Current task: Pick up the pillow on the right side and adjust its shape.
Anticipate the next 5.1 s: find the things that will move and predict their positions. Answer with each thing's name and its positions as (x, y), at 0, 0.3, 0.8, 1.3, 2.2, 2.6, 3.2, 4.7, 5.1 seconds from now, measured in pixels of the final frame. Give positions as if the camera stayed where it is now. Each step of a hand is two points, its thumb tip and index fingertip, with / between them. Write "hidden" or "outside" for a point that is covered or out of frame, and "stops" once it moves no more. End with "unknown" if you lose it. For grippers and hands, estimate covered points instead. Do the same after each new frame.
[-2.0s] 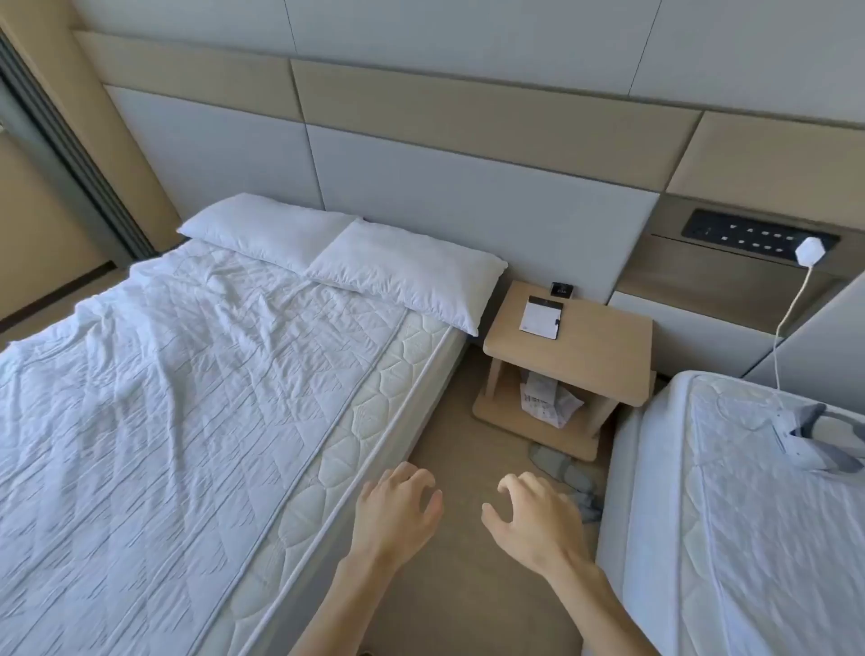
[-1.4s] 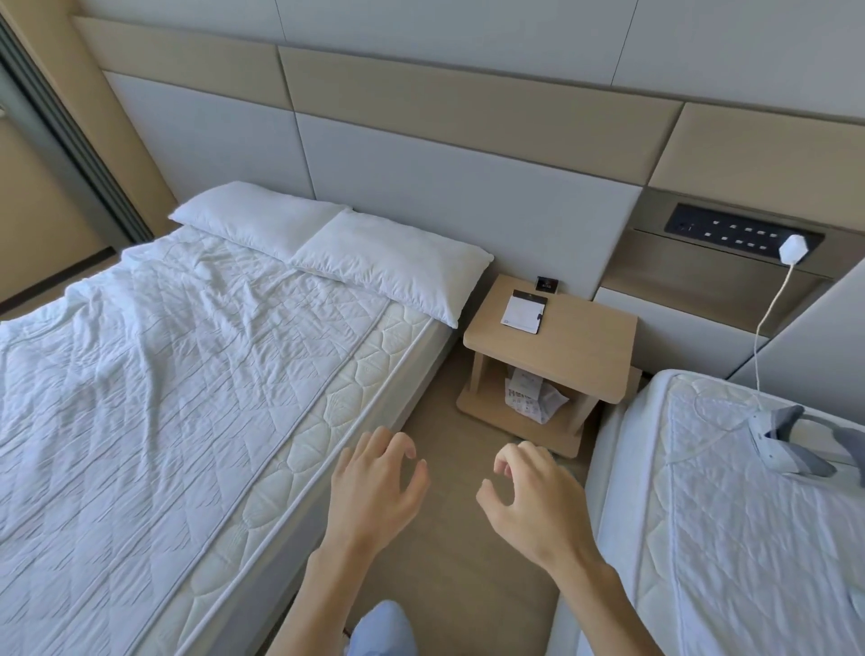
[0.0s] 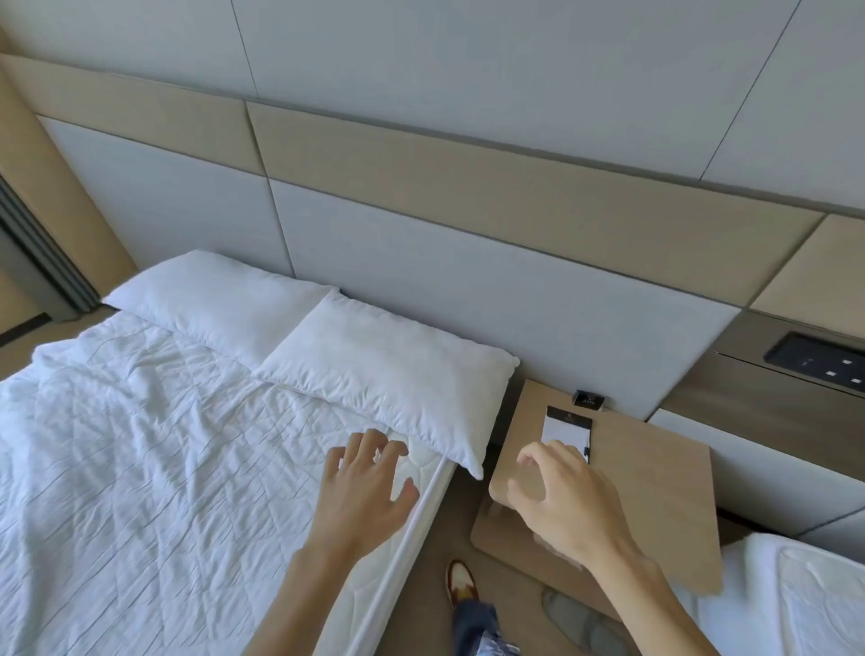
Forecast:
white pillow: (392, 373) (392, 373) (392, 373) (392, 373) (406, 367) (410, 360) (426, 339) (481, 303) (482, 301)
left hand: (408, 482)/(400, 459) (436, 366)/(430, 352) (437, 299)/(437, 289) (416, 308)/(420, 302) (402, 333)/(404, 327) (401, 332)/(399, 320) (403, 317)/(405, 305) (456, 288)/(449, 275) (449, 281)/(451, 274)
right hand: (510, 479)/(518, 463) (516, 365)/(522, 357) (504, 311)/(507, 305) (469, 309)/(474, 311) (442, 346)/(453, 348) (449, 348)/(459, 345) (462, 331)/(472, 323) (532, 309)/(538, 307) (542, 309)/(547, 307)

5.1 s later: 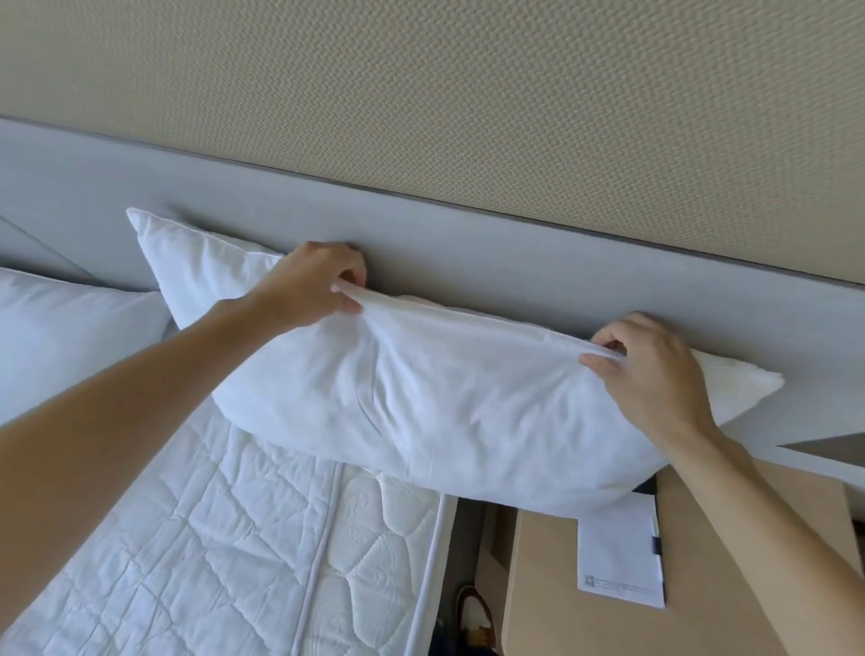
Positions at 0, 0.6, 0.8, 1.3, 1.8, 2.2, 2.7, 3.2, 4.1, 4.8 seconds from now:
white pillow: (439, 395) (474, 402) (486, 405) (477, 418) (454, 407) (436, 401) (383, 391) (349, 397) (272, 369) (264, 358)
left hand: (354, 309)/(354, 290) (346, 307)/(333, 291) (372, 295)/(365, 285) (347, 290)/(345, 278) (334, 280)/(331, 272) (282, 282)/(293, 261) (227, 249)/(242, 249) (175, 251)/(176, 237) (180, 271)/(194, 257) (209, 292)/(211, 292)
right hand: (585, 358)/(600, 356) (672, 364)/(690, 375) (687, 368)/(693, 379) (488, 346)/(496, 315) (477, 323)/(492, 327) (450, 335)/(460, 311) (354, 289)/(365, 293) (281, 281)/(293, 269) (156, 233)/(178, 237) (162, 224)/(165, 226)

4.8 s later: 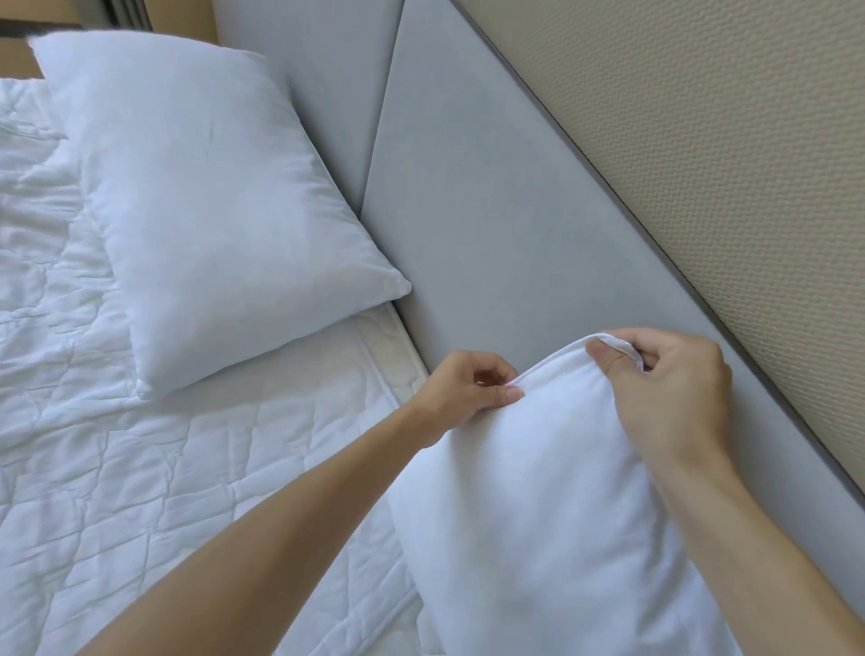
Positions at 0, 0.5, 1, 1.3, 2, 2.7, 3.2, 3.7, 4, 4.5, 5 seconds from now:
white pillow: (588, 595) (577, 573) (576, 570) (563, 556) (565, 552) hidden hidden hidden (580, 576) outside outside
left hand: (522, 394)/(519, 392) (483, 404)/(488, 398) (446, 406)/(450, 406) (428, 434)/(440, 433) (408, 432)/(418, 429) unknown
right hand: (595, 337)/(590, 338) (606, 336)/(605, 326) (619, 336)/(609, 328) (611, 338)/(610, 335) (623, 342)/(619, 336) unknown

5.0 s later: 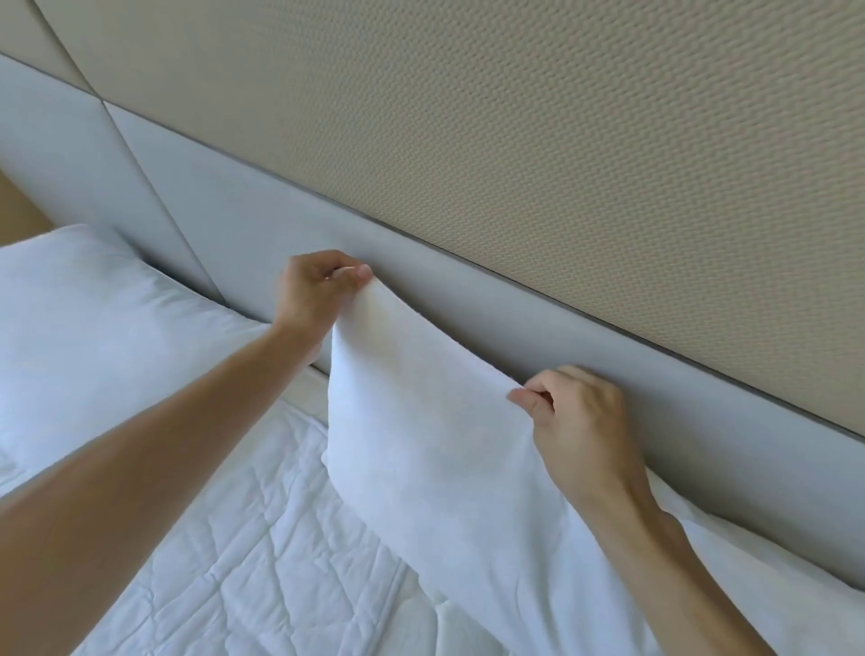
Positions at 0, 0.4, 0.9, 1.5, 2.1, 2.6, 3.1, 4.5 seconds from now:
white pillow: (541, 534) (596, 566) (623, 583) (640, 585) (647, 591) (695, 624) outside outside
left hand: (371, 270)/(371, 275) (557, 427)/(553, 392) (549, 440)/(561, 438) (675, 520)/(673, 500) (640, 475)/(651, 473) (777, 554)/(771, 555) outside outside
right hand: (516, 391)/(530, 411) (575, 500)/(588, 462) (698, 510)/(712, 525) (818, 616)/(834, 622) outside outside outside outside

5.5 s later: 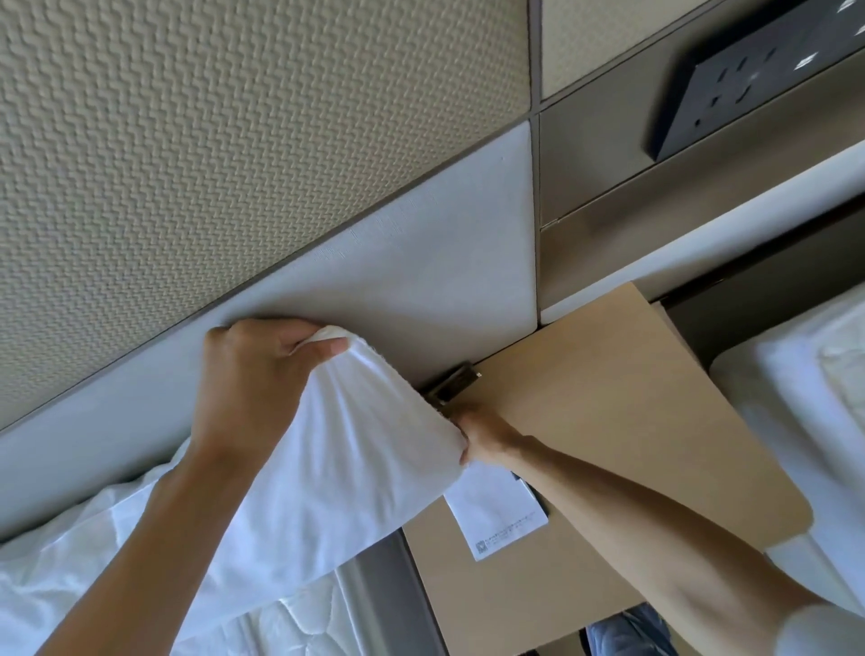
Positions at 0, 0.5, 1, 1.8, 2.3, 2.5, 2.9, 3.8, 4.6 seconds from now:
white pillow: (196, 555) (201, 552) (191, 560) (160, 578) (215, 529) (226, 520) (202, 505) (198, 528) (168, 592)
left hand: (343, 332)/(297, 370) (320, 328)/(298, 362) (337, 328)/(329, 327) (294, 584)/(309, 595) (308, 603)/(327, 578) (306, 613)/(320, 578) (209, 581)/(243, 543) (135, 626)/(171, 574) outside
right hand: (467, 463)/(451, 435) (471, 454)/(477, 452) (472, 463)/(478, 456) (390, 526)/(403, 540) (322, 607)/(334, 578) (321, 602)/(335, 570) (296, 536)/(304, 518) (334, 543)/(340, 506) (289, 542)/(300, 534)

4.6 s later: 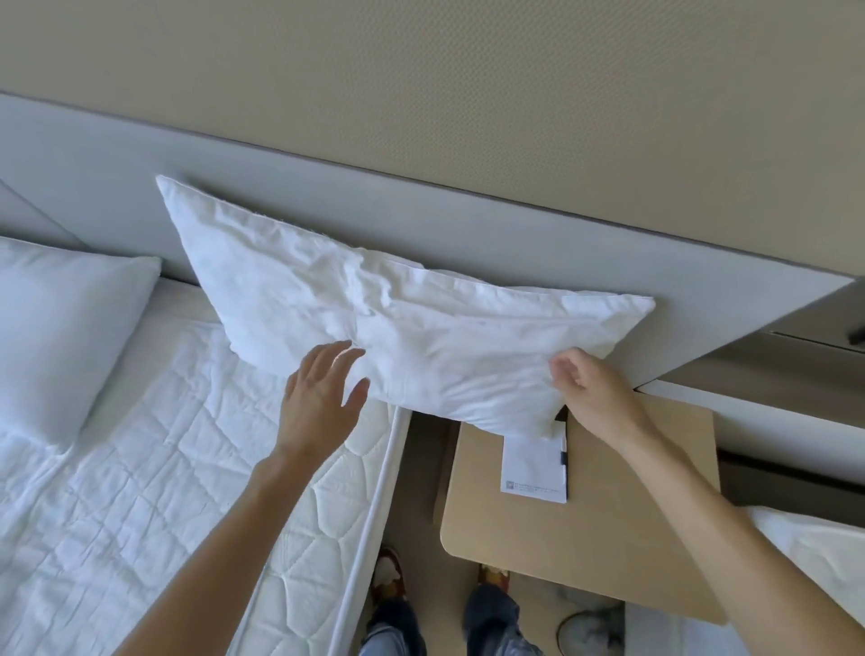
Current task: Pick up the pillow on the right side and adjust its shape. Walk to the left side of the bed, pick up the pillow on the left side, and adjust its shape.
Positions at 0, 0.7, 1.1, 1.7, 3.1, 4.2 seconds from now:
left hand: (362, 384)/(358, 355) (379, 499)/(345, 406) (351, 605)/(314, 502) outside/(160, 589) unknown
right hand: (555, 367)/(548, 369) (571, 494)/(609, 394) (501, 608)/(517, 495) (364, 635)/(355, 479) unknown

